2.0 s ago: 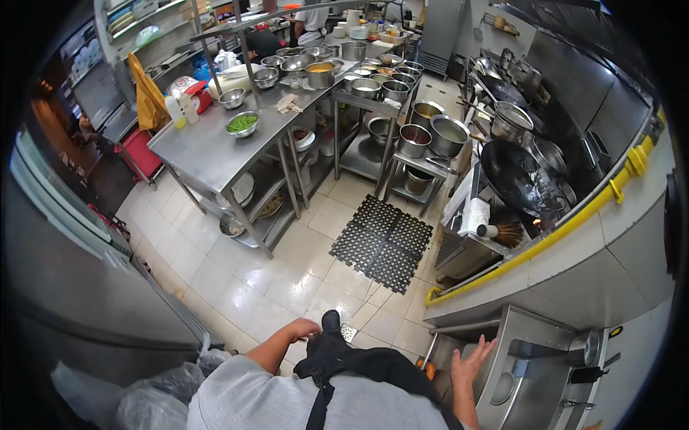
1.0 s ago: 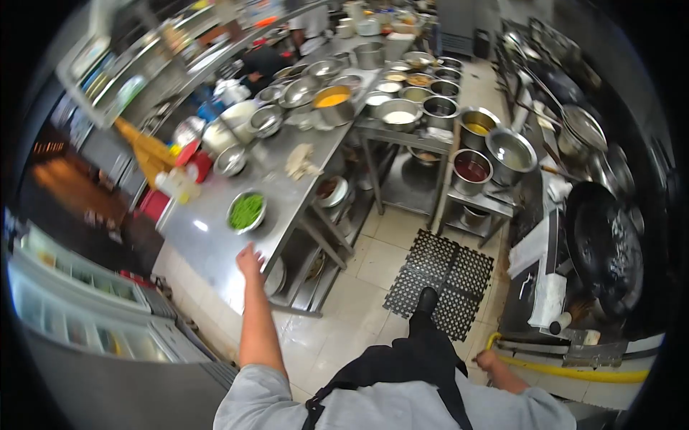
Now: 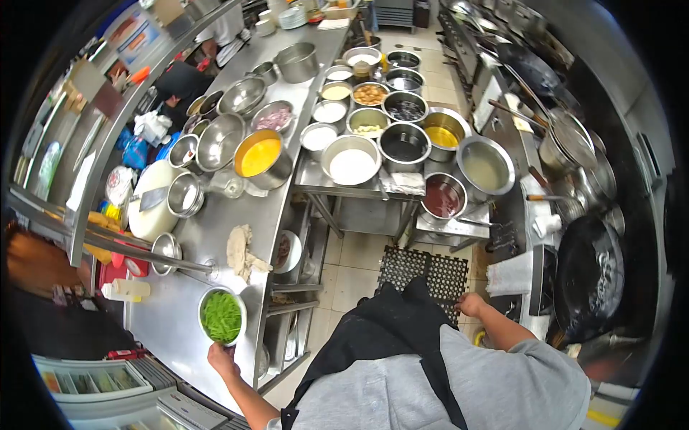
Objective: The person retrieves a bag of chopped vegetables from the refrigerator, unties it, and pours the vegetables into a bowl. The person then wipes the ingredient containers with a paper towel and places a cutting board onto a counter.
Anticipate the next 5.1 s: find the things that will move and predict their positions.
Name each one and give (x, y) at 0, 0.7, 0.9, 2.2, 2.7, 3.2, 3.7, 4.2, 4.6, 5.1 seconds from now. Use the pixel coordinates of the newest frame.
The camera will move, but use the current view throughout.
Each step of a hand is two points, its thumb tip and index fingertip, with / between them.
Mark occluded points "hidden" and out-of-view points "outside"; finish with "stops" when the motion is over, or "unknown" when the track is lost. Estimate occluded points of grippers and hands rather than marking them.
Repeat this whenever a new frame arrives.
steel bowl of green beans: (222, 316) (278, 91) (294, 76) (287, 89) stops
left hand: (217, 340)/(221, 338) (266, 106)/(272, 104) (286, 87)/(288, 89) (289, 139)/(296, 142) (262, 56)/(267, 58) (278, 71)/(280, 67) (249, 96)/(250, 88) (341, 338)/(336, 337) (327, 397)/(322, 397) outside
right hand: (456, 309)/(459, 308) (471, 292)/(466, 283) (471, 289)/(470, 285) (456, 257)/(455, 258) (450, 259)/(449, 261) (425, 316)/(428, 311) (440, 278)/(441, 283) (464, 274)/(465, 270) (436, 278)/(434, 276) (337, 368)/(329, 358)

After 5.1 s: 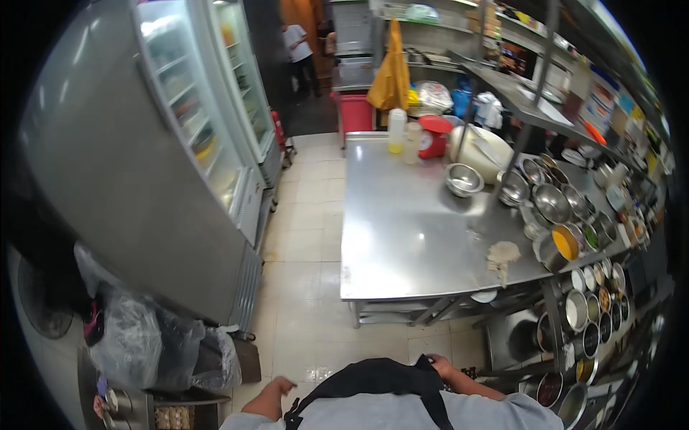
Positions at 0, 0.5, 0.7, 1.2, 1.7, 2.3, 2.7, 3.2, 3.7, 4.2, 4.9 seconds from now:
glass refrigerator door: (243, 81) (243, 81) (243, 81) (243, 81) (243, 81) (243, 81) (243, 81) (243, 81) (242, 67) (250, 65) (245, 124)
left hand: (293, 391)/(295, 383) (263, 273)/(261, 266) (238, 259)/(235, 255) (234, 276)/(234, 281) (257, 129)/(255, 127) (233, 73)/(221, 74) (233, 73)/(223, 74) (230, 77)/(221, 80) (266, 64)/(258, 60) (292, 37)/(285, 33) (296, 57)/(298, 58)
right hand: (421, 370)/(422, 359) (322, 294)/(319, 286) (323, 250)/(322, 245) (289, 194)/(291, 191) (310, 171)/(321, 169) (309, 115)/(313, 114) (284, 98)/(284, 97) (257, 61)/(255, 67) (266, 58)/(262, 65) (294, 61)/(290, 65) (244, 103)/(241, 103)

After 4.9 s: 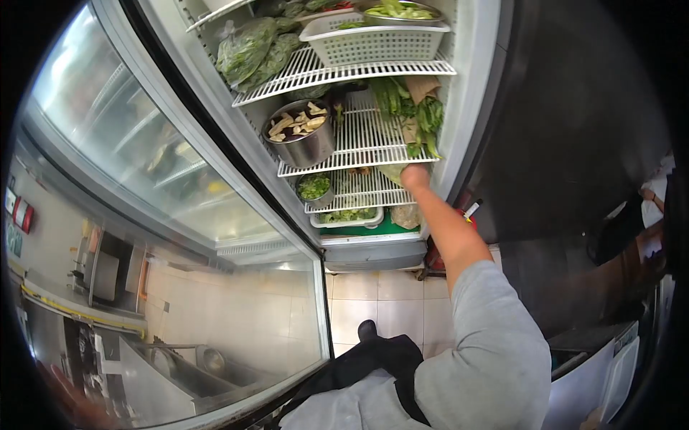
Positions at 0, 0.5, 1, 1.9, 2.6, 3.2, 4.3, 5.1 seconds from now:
glass refrigerator door: (162, 263) (174, 254) (181, 258) (408, 263) (460, 239) stops
large plastic bag of chopped vegetables: (398, 174) (393, 179) (392, 246) (503, 407) outside (488, 422) (486, 427) outside
left hand: (109, 376)/(103, 374) (115, 358)/(110, 357) (117, 357)/(112, 352) (640, 242)/(600, 180) outside/(524, 428) (515, 421)/(508, 418) (506, 427)/(513, 419) outside
right hand: (401, 166)/(408, 157) (395, 171)/(402, 162) (400, 231)/(403, 227) (520, 418)/(523, 412) outside outside outside/(517, 429) outside

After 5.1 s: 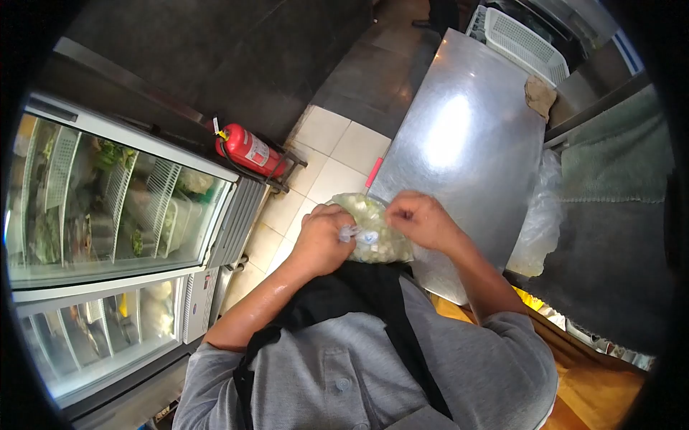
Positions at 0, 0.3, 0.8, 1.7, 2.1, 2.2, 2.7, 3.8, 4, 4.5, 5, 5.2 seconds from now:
large plastic bag of chopped vegetables: (368, 228) (367, 233) (359, 233) (341, 233) (341, 233) (338, 232) (347, 231) (364, 227) (357, 223) (364, 220) (363, 227) (360, 221)
left hand: (352, 238)/(350, 229) (356, 230)/(347, 227) (360, 218)/(355, 223) (358, 210)/(351, 218) (361, 204)/(354, 213) (359, 204)/(352, 213) (360, 213)/(351, 217) (350, 236)/(344, 210) (322, 242)/(329, 189) (354, 242)/(345, 194) (357, 252)/(366, 184) (366, 255)/(389, 205)
right hand: (390, 227)/(387, 221) (372, 227)/(370, 219) (362, 217)/(374, 212) (361, 216)/(366, 216) (356, 205)/(362, 207) (356, 204)/(362, 206) (363, 202)/(362, 190) (390, 236)/(387, 229) (390, 246)/(391, 239) (383, 241)/(378, 214) (380, 239)/(373, 217) (379, 243)/(382, 229)

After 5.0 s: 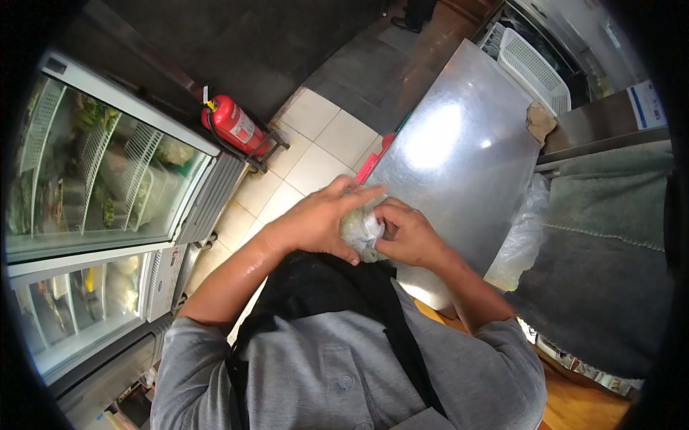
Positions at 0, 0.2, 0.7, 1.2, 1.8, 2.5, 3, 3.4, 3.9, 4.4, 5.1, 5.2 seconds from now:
glass refrigerator door: (102, 167) (102, 167) (102, 167) (102, 167) (102, 167) (102, 167) hidden hidden (59, 325) (95, 359) (53, 343) hidden
large plastic bag of chopped vegetables: (363, 228) (361, 222) (371, 223) (361, 216) (380, 216) (358, 218) (356, 214) (338, 187) (193, 183) (138, 142) stops
small plastic bag of chopped vegetables: hidden hidden (385, 227) (408, 201) (454, 199) stops
left hand: (355, 253)/(374, 185) (365, 258)/(395, 210) (356, 256)/(359, 240) (356, 244)/(367, 236) (355, 248)/(371, 235) (107, 70)/(105, 46) (97, 70)/(92, 72) (88, 172)/(80, 169) (108, 379)/(96, 393) (144, 423)/(134, 427) (104, 369)/(95, 390) (111, 343)/(84, 366)
right hand: (378, 242)/(373, 219) (377, 246)/(381, 232) (408, 231)/(421, 226) (445, 207)/(448, 205) (449, 233)/(467, 197) (383, 223)/(387, 200) (380, 211)/(382, 195) (359, 174)/(356, 167) (186, 161)/(192, 160) (129, 130)/(132, 122) (158, 193)/(148, 168) (185, 183)/(175, 153)

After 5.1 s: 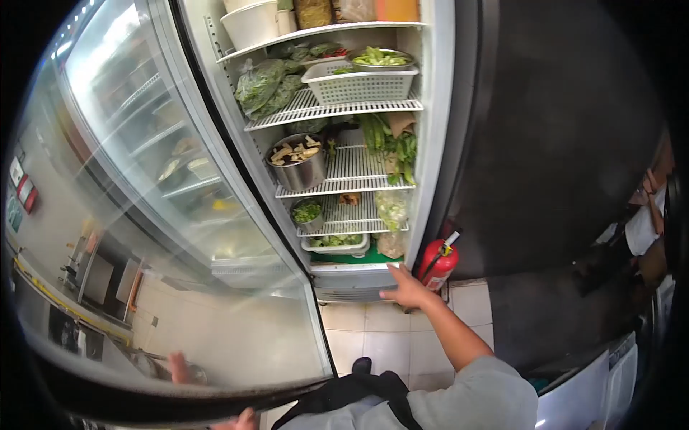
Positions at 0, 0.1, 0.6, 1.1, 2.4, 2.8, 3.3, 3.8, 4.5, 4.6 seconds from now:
glass refrigerator door: (167, 247) (164, 248) (326, 228) (316, 198) hidden hidden hidden (212, 271) stops
small plastic bag of chopped vegetables: outside outside outside outside (125, 294) (105, 313) (92, 307) (85, 327) (75, 364) (74, 367)
left hand: (226, 380)/(172, 357) (285, 396)/(215, 367) (436, 302)/(395, 284) (420, 364)/(400, 318) (130, 298)/(128, 299) (102, 309)/(106, 314) (90, 306)/(93, 309) (83, 327)/(85, 330) (72, 363)/(76, 365) (71, 365)/(74, 367)
right hand: (385, 291)/(394, 262) (420, 325)/(431, 292) outside outside/(502, 416) (119, 292)/(117, 289) (103, 309)/(100, 308) (92, 307)/(92, 306) (82, 325)/(80, 324) (73, 359)/(73, 359) (72, 363)/(72, 363)

